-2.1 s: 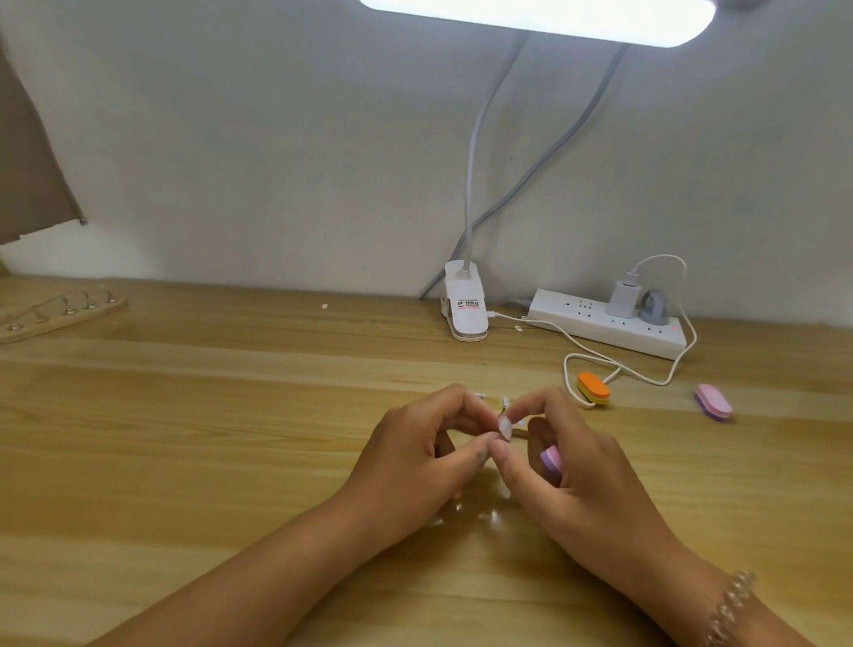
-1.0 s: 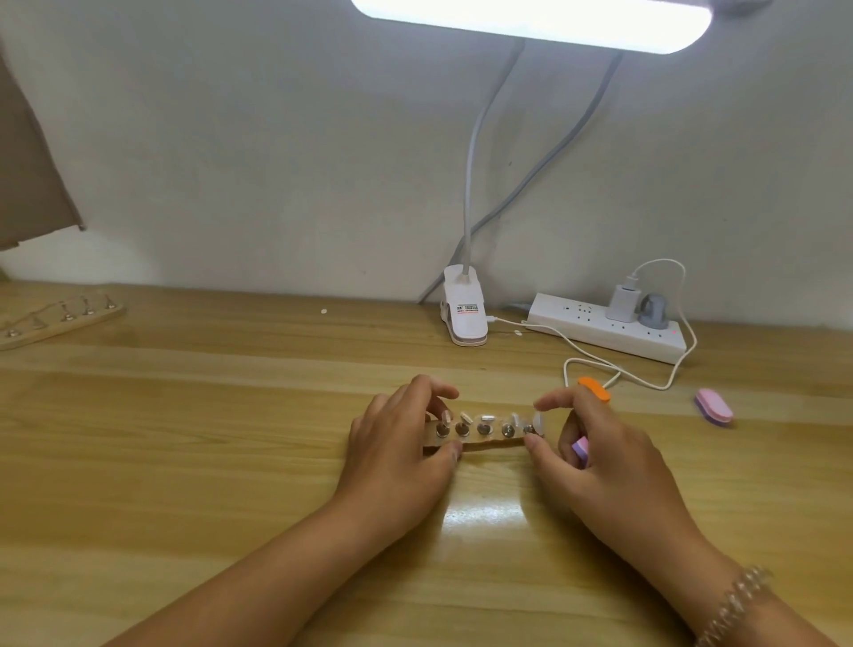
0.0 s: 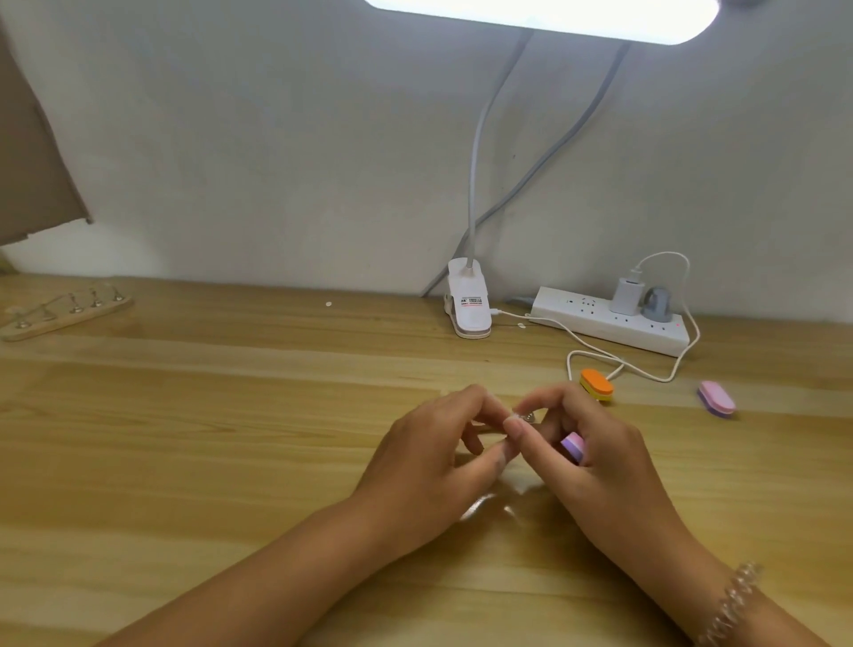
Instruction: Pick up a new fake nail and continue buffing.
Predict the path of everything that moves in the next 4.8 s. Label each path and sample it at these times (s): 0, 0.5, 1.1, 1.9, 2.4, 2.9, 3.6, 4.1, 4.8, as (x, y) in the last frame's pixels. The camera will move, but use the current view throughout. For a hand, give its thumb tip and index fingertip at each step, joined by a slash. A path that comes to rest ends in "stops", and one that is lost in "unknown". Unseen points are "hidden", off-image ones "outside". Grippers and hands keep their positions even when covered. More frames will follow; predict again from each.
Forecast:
pink and purple nail buffer: (574, 446) (563, 416) (507, 408) (524, 418) (539, 407) (510, 434) (509, 432) (513, 409) (512, 413)
fake nail on metal peg: (524, 420) (507, 434) (489, 408) (500, 428) (506, 422) hidden hidden (494, 422) hidden
left hand: (519, 445)/(517, 433) (502, 443)/(517, 444) (496, 418)/(516, 423) (497, 432)/(516, 442) (494, 428)/(514, 441) (489, 437)/(510, 438) (494, 439)/(527, 442) (492, 426)/(508, 436) (490, 425)/(510, 438)
right hand: (505, 431)/(514, 418) (547, 427)/(557, 411) (516, 426)/(490, 377) (501, 432)/(540, 425) (516, 415)/(550, 411) (488, 456)/(532, 438) (489, 451)/(531, 438) (506, 433)/(515, 410) (495, 434)/(521, 409)

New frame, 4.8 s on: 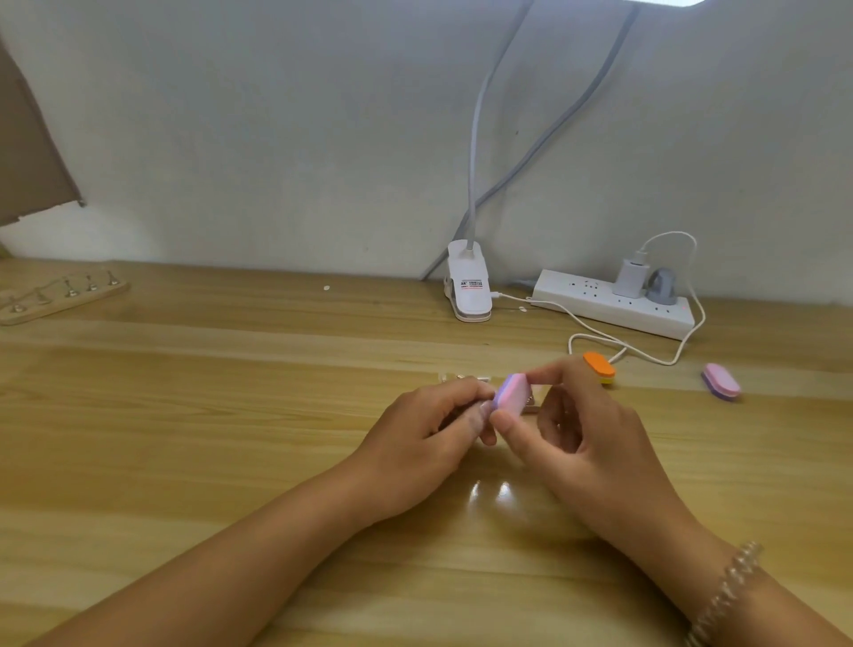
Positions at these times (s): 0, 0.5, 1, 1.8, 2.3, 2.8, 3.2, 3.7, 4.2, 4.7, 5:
pink and purple nail buffer: (512, 395) (512, 395) (500, 413) (521, 395) (514, 398) (505, 408) (506, 409) (504, 404) (517, 395) (503, 405) (495, 416)
left hand: (490, 407)/(510, 420) (486, 403)/(497, 413) (484, 405)/(502, 417) (491, 400)/(502, 410) (488, 400)/(499, 410) (486, 398)/(498, 410) (484, 398)/(497, 408) (482, 405)/(499, 416) (490, 405)/(502, 417) (484, 411)/(497, 412) (485, 415)/(494, 416)
right hand: (494, 415)/(521, 391) (501, 419)/(520, 393) (480, 437)/(523, 411) (499, 415)/(532, 399) (496, 421)/(530, 403) (485, 432)/(526, 414) (488, 433)/(525, 410) (486, 432)/(508, 397) (502, 417)/(521, 393) (493, 428)/(507, 401) (478, 439)/(499, 409)

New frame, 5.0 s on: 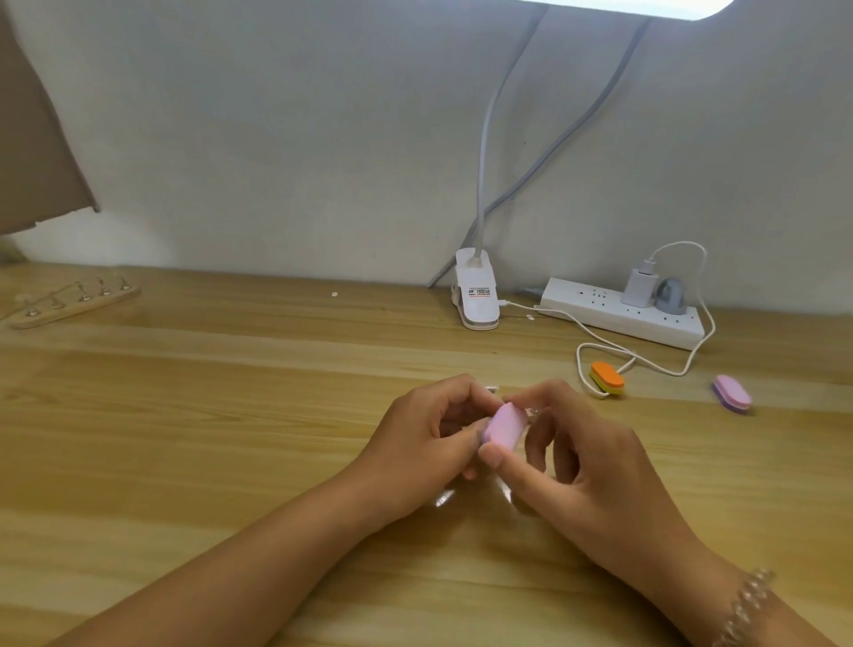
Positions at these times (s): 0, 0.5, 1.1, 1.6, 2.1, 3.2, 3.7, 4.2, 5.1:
pink and purple nail buffer: (504, 427) (529, 402) (526, 403) (509, 420) (526, 404) (507, 417) (539, 397) (530, 400) (545, 386)
fake nail on metal peg: (508, 414) (509, 417) hidden hidden hidden hidden (509, 406) (506, 411) (502, 397)
left hand: (492, 425)/(502, 426) (501, 425)/(512, 425) (497, 421)/(506, 421) (491, 420)/(510, 419) (491, 420)/(510, 422) (488, 405)/(505, 415) (493, 413)/(509, 403) (492, 413)/(507, 420) (491, 401)/(501, 407)
right hand: (486, 450)/(508, 419) (525, 420)/(524, 396) (511, 419)/(519, 395) (489, 441)/(506, 410) (503, 421)/(528, 402) (488, 448)/(508, 401) (513, 424)/(539, 393) (510, 431)/(530, 391) (537, 406)/(543, 379)

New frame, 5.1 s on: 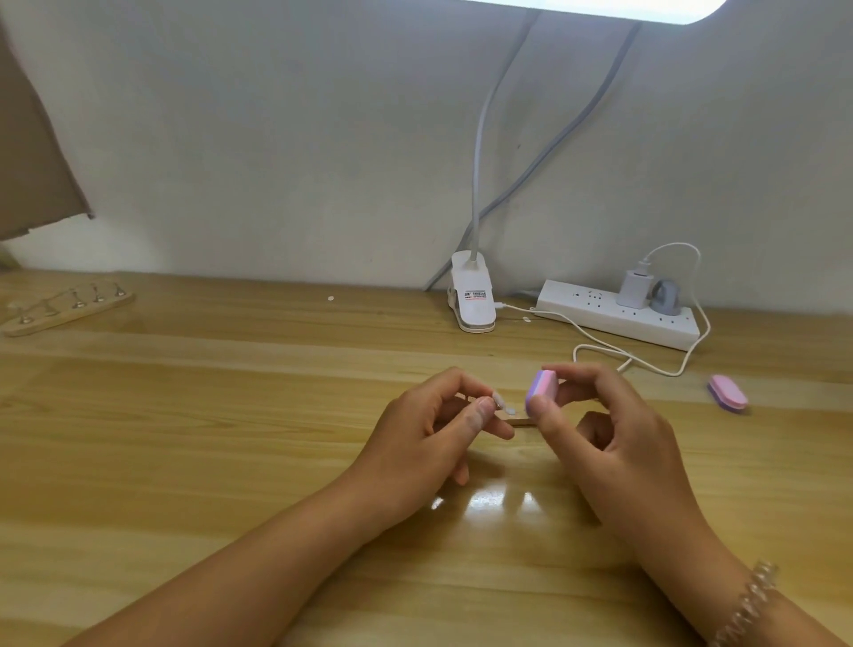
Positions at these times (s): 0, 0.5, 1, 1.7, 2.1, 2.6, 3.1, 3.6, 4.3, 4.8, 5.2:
pink and purple nail buffer: (541, 388) (511, 401) (523, 407) (512, 423) (539, 401) (519, 416) (513, 422) (546, 392) (533, 394) (521, 404) (512, 414)
fake nail on metal peg: (498, 400) (496, 403) hidden hidden (509, 417) stops
left hand: (488, 404)/(498, 410) (488, 412)/(498, 415) (492, 422)/(506, 430) (489, 422)/(505, 419) (497, 420)/(510, 421) (491, 421)/(508, 422) (488, 421)/(504, 422) (492, 415)/(506, 418) (493, 409)/(510, 420) (490, 413)/(510, 428) (486, 413)/(501, 428)
right hand: (534, 409)/(540, 382) (508, 434)/(506, 381) (508, 436)/(526, 410) (494, 447)/(523, 421) (524, 422)/(544, 402) (498, 433)/(531, 420) (494, 438)/(521, 426) (546, 403)/(543, 392) (530, 404)/(527, 388) (513, 421)/(518, 407) (496, 429)/(512, 411)

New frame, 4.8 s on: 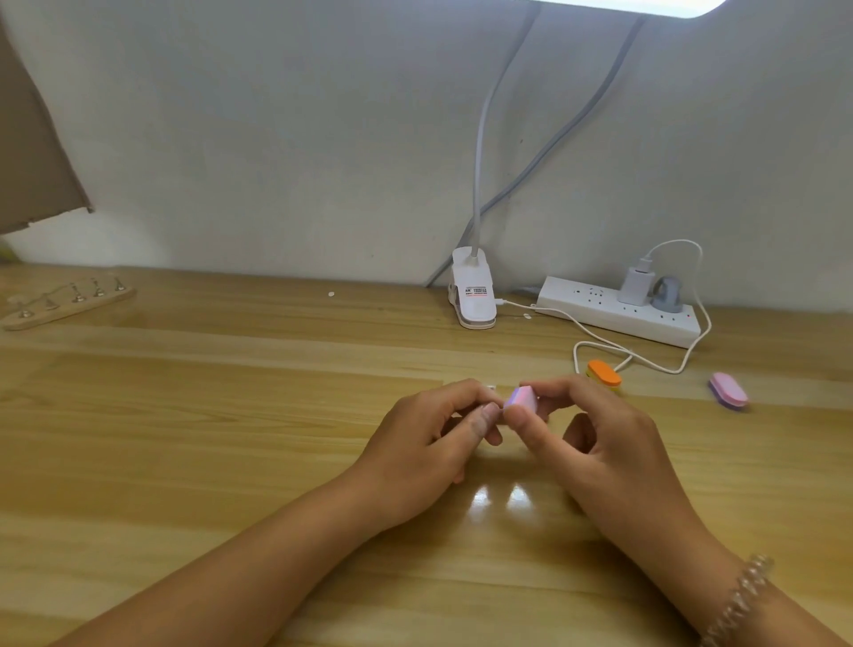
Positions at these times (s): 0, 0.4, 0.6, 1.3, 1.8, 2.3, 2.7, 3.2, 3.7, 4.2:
pink and purple nail buffer: (521, 400) (512, 410) (526, 400) (523, 402) (512, 411) (518, 404) (507, 424) (533, 404) (504, 426) (526, 405)
left hand: (490, 409)/(510, 424) (486, 409)/(501, 424) (492, 415)/(509, 431) (494, 419)/(516, 426) (488, 418)/(507, 430) (490, 419)/(513, 428) (493, 428)/(517, 422) (505, 429)/(521, 424) (489, 419)/(512, 419) (490, 414)/(507, 426)
right hand: (512, 417)/(518, 403) (496, 424)/(512, 407) (518, 417)/(523, 401) (504, 416)/(522, 403) (498, 422)/(513, 407) (504, 416)/(516, 402) (491, 442)/(508, 419) (515, 417)/(533, 404) (485, 445)/(506, 418) (503, 427)/(526, 405)

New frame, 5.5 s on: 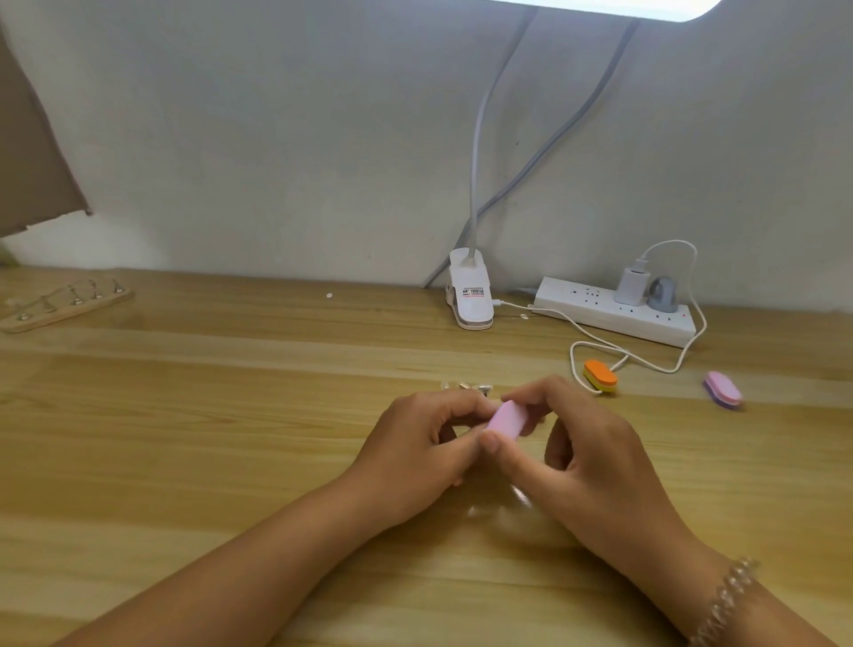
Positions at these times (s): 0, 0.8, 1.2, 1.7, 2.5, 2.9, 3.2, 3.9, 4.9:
pink and purple nail buffer: (507, 420) (508, 419) (521, 407) (507, 421) (536, 398) (523, 404) (525, 399) (515, 407) (508, 409)
left hand: (496, 433)/(517, 428) (490, 427)/(512, 423) (496, 425)/(513, 428) (490, 428)/(514, 425) (492, 419)/(509, 423) (488, 416)/(510, 423) (488, 415)/(510, 425) (492, 423)/(516, 428) (487, 414)/(505, 423)
right hand: (488, 438)/(505, 413) (483, 437)/(509, 415) (505, 422)/(520, 409) (482, 434)/(506, 415) (521, 405)/(534, 402) (507, 410)/(522, 407) (513, 410)/(517, 400) (499, 414)/(504, 399) (496, 426)/(503, 402)

